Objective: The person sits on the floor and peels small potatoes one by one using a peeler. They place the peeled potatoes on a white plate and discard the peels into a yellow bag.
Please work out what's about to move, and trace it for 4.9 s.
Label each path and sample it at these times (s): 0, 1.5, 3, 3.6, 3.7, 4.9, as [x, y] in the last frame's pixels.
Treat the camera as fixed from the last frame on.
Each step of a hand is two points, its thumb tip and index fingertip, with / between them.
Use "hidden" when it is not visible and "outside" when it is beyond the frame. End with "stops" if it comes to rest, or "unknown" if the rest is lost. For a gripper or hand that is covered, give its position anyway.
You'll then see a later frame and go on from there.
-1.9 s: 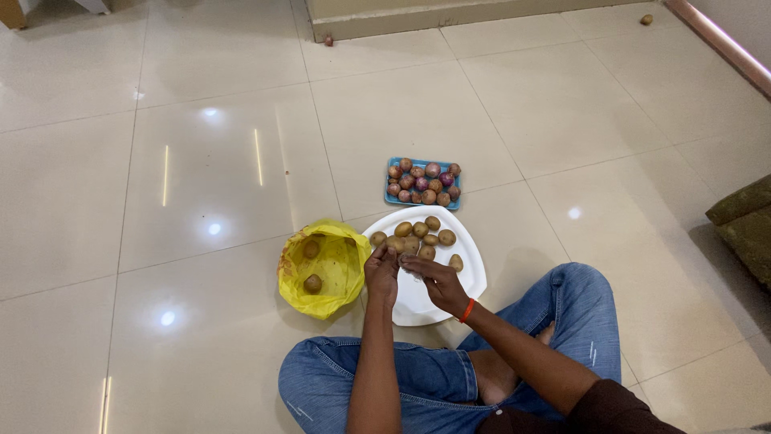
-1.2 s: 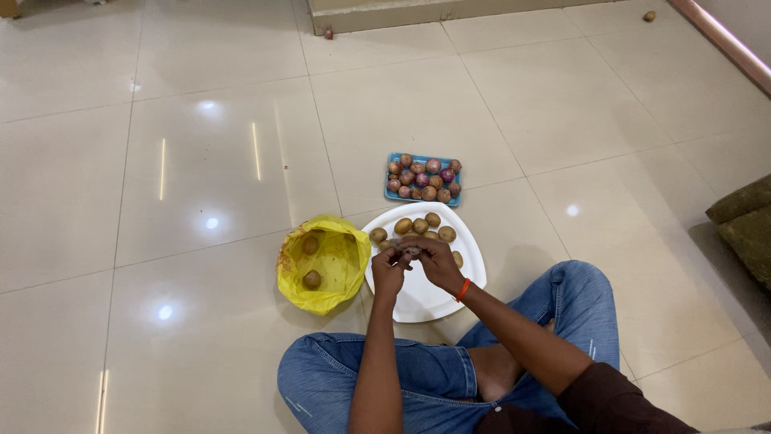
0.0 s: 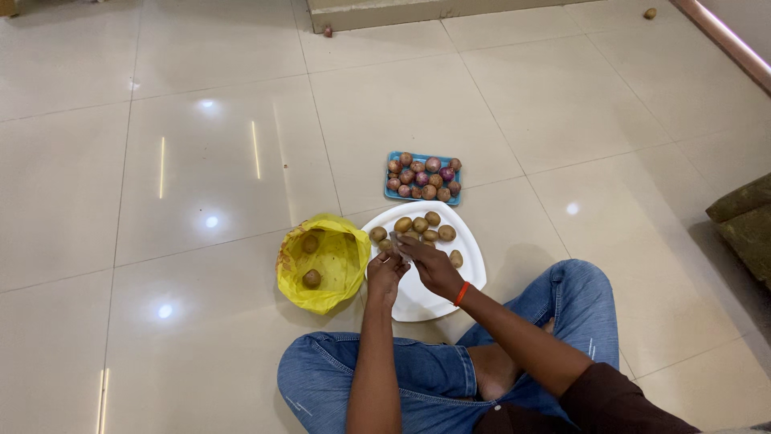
grey scouring pad: [396, 241] [400, 248] [421, 247] [401, 247] [402, 244] [417, 255]
left hand: [396, 251]/[398, 251] [409, 260]/[411, 253] [403, 247]/[393, 237] [403, 255]/[404, 248] [403, 253]/[404, 247] [393, 243]/[389, 237]
right hand: [413, 257]/[400, 245] [412, 254]/[395, 241] [432, 247]/[424, 237] [415, 255]/[402, 246] [415, 257]/[401, 246] [430, 258]/[417, 243]

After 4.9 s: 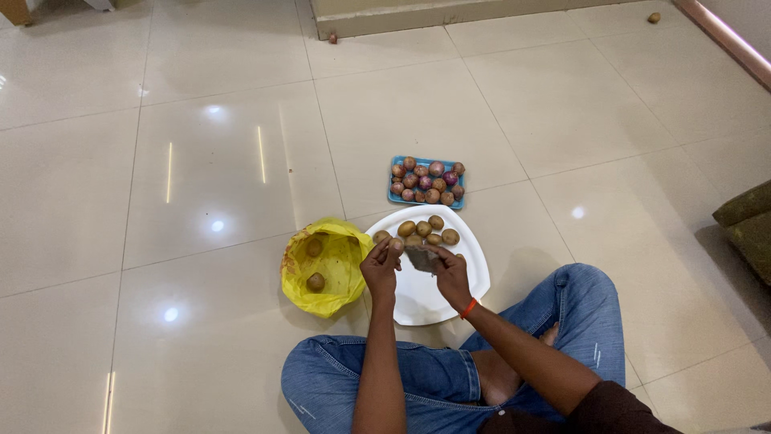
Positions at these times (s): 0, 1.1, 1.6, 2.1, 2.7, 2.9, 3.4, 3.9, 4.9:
grey scouring pad: [420, 258] [401, 255] [409, 242] [418, 239] [410, 244] [407, 250] [411, 245] [415, 236] [432, 241]
left hand: [397, 246]/[393, 239] [405, 253]/[408, 246] [405, 253]/[410, 244] [399, 252]/[407, 245] [414, 254]/[414, 237] [417, 259]/[419, 244] [411, 253]/[415, 239] [406, 256]/[405, 253] [406, 253]/[412, 242]
right hand: [434, 260]/[420, 246] [418, 269]/[398, 262] [430, 257]/[409, 246] [425, 256]/[413, 243] [431, 257]/[413, 245] [430, 264]/[409, 258] [429, 260]/[410, 254] [429, 256]/[413, 240] [442, 251]/[430, 232]

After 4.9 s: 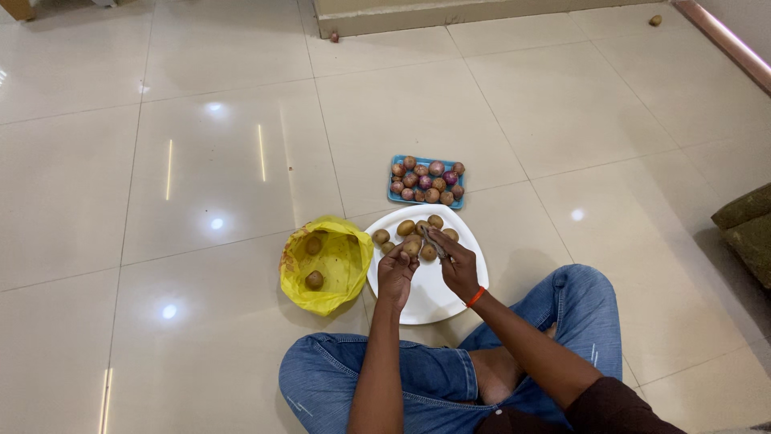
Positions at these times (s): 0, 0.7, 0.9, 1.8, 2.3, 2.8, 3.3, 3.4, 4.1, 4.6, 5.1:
small brown potato: [410, 248] [417, 283] [412, 267] [411, 247] [411, 252] [418, 256] hidden hidden hidden [398, 244] [399, 245]
grey scouring pad: [431, 240] [422, 258] [424, 251] [425, 250] [416, 245] [414, 248] [404, 247] [400, 249] [403, 250] [411, 244] [412, 248]
left hand: [405, 251]/[411, 241] [384, 267]/[407, 259] [395, 260]/[409, 252] [407, 251]/[408, 237] [415, 256]/[404, 235] [419, 261]/[381, 230] [400, 251]/[402, 238] [396, 251]/[400, 238] stops
right hand: [441, 250]/[430, 230] [421, 258]/[418, 255] [426, 252]/[422, 249] [426, 256]/[420, 238] [435, 261]/[414, 246] [432, 257]/[417, 244] [420, 267]/[401, 255] [418, 267]/[397, 257] [411, 271]/[394, 257] [420, 263]/[407, 245] [421, 268]/[408, 253]

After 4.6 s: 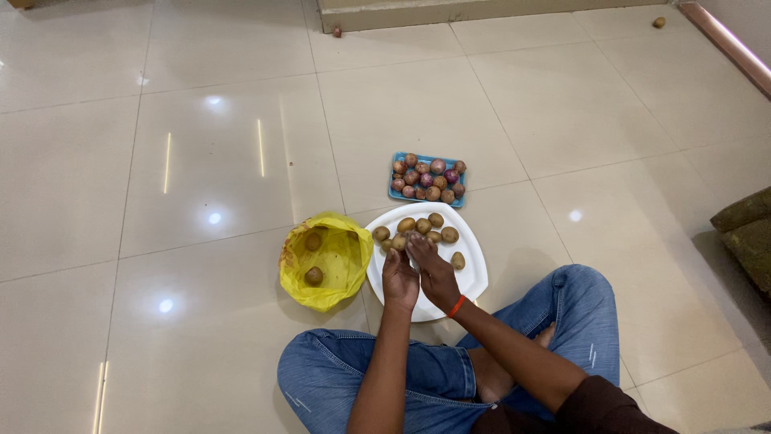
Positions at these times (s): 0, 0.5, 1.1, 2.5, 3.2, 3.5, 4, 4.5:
grey scouring pad: [412, 242] [413, 247] [409, 247] [408, 241] [415, 249] [414, 242] [417, 259] [408, 252]
left hand: [391, 251]/[402, 239] [395, 250]/[403, 240] [412, 255]/[413, 239] [406, 256]/[397, 238] [405, 254]/[400, 241] [407, 253]/[400, 240] [398, 249]/[402, 245] [400, 250]/[406, 251]
right hand: [421, 261]/[408, 243] [422, 267]/[409, 251] [419, 265]/[405, 259] [413, 253]/[405, 235] [420, 256]/[410, 238] [415, 250]/[407, 232] [422, 265]/[411, 247] [413, 259]/[403, 243]

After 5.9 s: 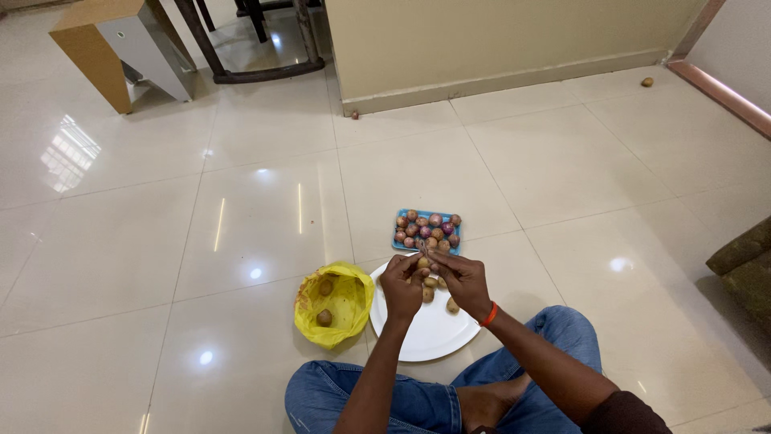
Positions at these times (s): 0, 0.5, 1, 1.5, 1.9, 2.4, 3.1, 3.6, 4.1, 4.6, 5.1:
small brown potato: [423, 262] [424, 262] [424, 262] [409, 254] [419, 258] [419, 265] [416, 276] [431, 280] [411, 260] [417, 266] [423, 272]
grey scouring pad: [429, 254] [430, 258] [433, 261] [431, 257] [432, 267] [427, 259] [416, 265] [431, 268] [428, 279] [420, 268] [430, 264]
left hand: [423, 269]/[423, 251] [420, 270]/[422, 253] [424, 269]/[421, 253] [413, 255]/[406, 249] [426, 269]/[417, 251] [426, 271]/[419, 262] [421, 274]/[422, 268] [422, 288]/[423, 272] [417, 267]/[409, 259] [425, 283]/[415, 266] [427, 281]/[416, 266]
right hand: [436, 266]/[431, 251] [435, 259]/[426, 251] [435, 261]/[427, 254] [441, 254]/[437, 241] [434, 262]/[425, 254] [438, 262]/[427, 252] [432, 273]/[422, 263] [433, 267]/[425, 275] [438, 277]/[431, 269] [434, 281]/[423, 272] [438, 270]/[428, 256]

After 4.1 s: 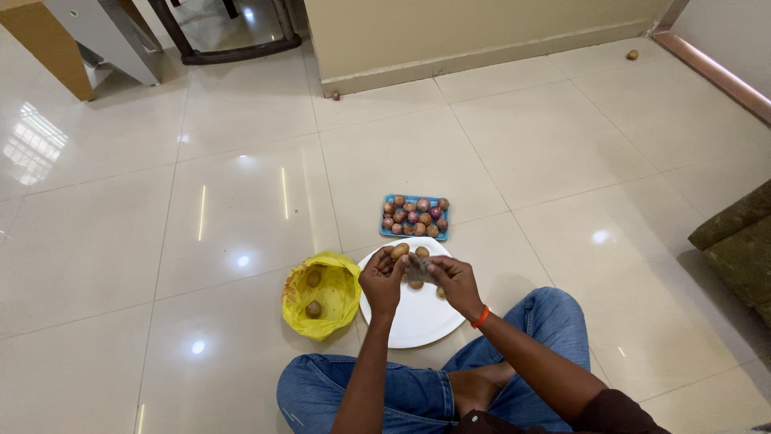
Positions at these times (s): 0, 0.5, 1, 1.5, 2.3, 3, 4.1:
small brown potato: [400, 251] [406, 256] [412, 262] [409, 255] hidden hidden [397, 252]
grey scouring pad: [418, 269] [409, 258] [419, 254] [421, 260] [406, 256] [404, 249] [425, 254]
left hand: [405, 258]/[398, 250] [414, 273]/[404, 256] [416, 271]/[405, 256] [414, 261]/[405, 255] [408, 264]/[407, 249] [406, 263]/[403, 246] [388, 258]/[399, 251]
right hand: [428, 267]/[421, 259] [423, 271]/[412, 262] [427, 259]/[417, 246] [428, 269]/[422, 255] [418, 274]/[404, 268] [406, 267]/[402, 251] [436, 252]/[430, 242]

